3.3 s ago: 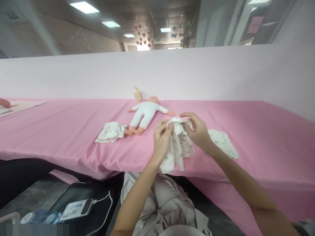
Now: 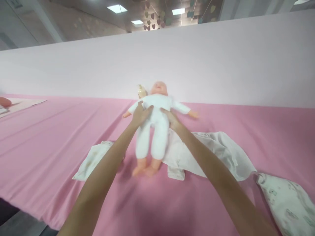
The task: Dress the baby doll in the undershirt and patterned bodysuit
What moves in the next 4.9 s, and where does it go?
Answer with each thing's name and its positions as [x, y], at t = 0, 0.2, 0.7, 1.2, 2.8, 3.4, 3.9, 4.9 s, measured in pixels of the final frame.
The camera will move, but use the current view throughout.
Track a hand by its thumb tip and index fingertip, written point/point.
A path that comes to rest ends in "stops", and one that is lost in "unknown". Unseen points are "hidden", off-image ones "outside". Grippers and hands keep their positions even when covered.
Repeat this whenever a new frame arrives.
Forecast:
baby doll with white body: [156, 113] [177, 119] [210, 153] [207, 154] [210, 155] [209, 157] [209, 157] [205, 150]
white long-sleeved baby undershirt: [209, 152] [209, 152] [209, 152] [173, 153] hidden [176, 166] [175, 174] [177, 166]
left hand: [153, 106]/[143, 102] [166, 113]/[155, 102] [205, 157]/[189, 139] [190, 159]/[189, 153] unknown
right hand: [164, 107]/[166, 104] [186, 112]/[183, 109] [224, 153]/[218, 150] [207, 145]/[208, 137] [183, 139]/[178, 130] [177, 143]/[169, 141] [173, 142]/[169, 138] [211, 129]/[215, 131]

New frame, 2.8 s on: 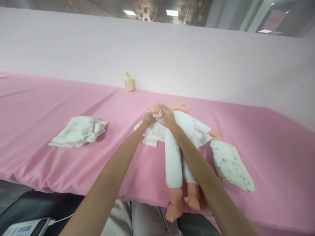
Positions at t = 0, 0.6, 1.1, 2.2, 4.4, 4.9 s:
baby doll with white body: [180, 130] [180, 133] [179, 131] [179, 131] [169, 141] [170, 139]
white long-sleeved baby undershirt: hidden [151, 137] [149, 138] [153, 137] [142, 134] [143, 133]
right hand: [159, 116]/[155, 108] [155, 120]/[148, 119] [152, 121]/[149, 118] [183, 110]/[187, 114] unknown

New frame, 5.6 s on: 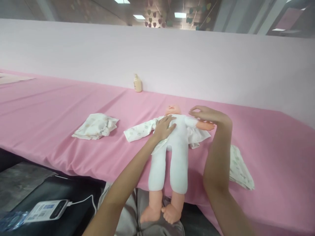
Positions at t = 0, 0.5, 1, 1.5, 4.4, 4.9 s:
baby doll with white body: [175, 136] [172, 138] [171, 136] [169, 134] [165, 128] [167, 126]
white long-sleeved baby undershirt: [153, 128] [153, 128] [158, 126] [162, 123] [164, 119] [151, 121]
left hand: [176, 125]/[177, 119] [190, 123]/[191, 119] [188, 116]/[186, 108] [188, 117]/[192, 109] [159, 121]/[160, 120] [140, 118]/[142, 116]
right hand: [189, 113]/[190, 112] [195, 104]/[192, 103] [188, 120]/[189, 119] [212, 106]/[209, 101] [167, 116]/[170, 112] [185, 117]/[185, 112]

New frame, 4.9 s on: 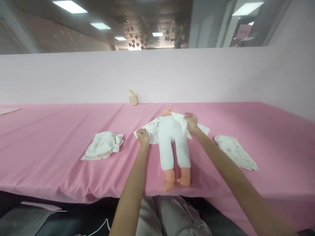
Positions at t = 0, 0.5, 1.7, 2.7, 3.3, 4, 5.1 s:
baby doll with white body: [171, 131] [172, 130] [176, 127] stops
green-patterned baby pants: [236, 152] [232, 151] [210, 163] [194, 164] [194, 164] [196, 160] [194, 153]
left hand: [145, 128]/[146, 126] [167, 131]/[163, 125] [181, 128]/[183, 122] [173, 130]/[171, 134] [179, 137]/[180, 135] [181, 143]/[182, 138] [182, 144]/[183, 138]
right hand: [186, 119]/[184, 116] [236, 167]/[236, 157] [245, 118]/[240, 115] [178, 140]/[181, 141] [182, 141]/[180, 138] [182, 137]/[179, 134] [187, 129]/[186, 137]

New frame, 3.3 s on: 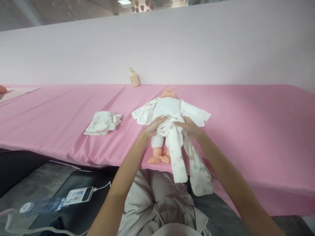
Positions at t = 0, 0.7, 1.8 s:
green-patterned baby pants: [180, 147] [182, 144] [181, 137]
left hand: [169, 120]/[172, 119] [171, 127]/[175, 122] [172, 128]/[175, 122]
right hand: [172, 125]/[171, 121] [173, 121]/[172, 118] [180, 113]/[178, 121]

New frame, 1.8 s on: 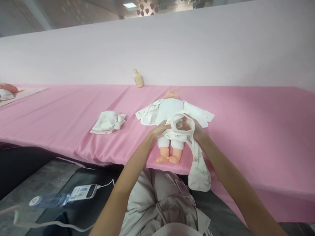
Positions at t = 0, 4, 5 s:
green-patterned baby pants: [185, 138] [168, 147] [170, 145]
left hand: [175, 128]/[179, 122] [152, 111]/[155, 110] [167, 117]/[168, 116]
right hand: [183, 114]/[181, 122] [160, 144]/[146, 135] [173, 123]/[172, 119]

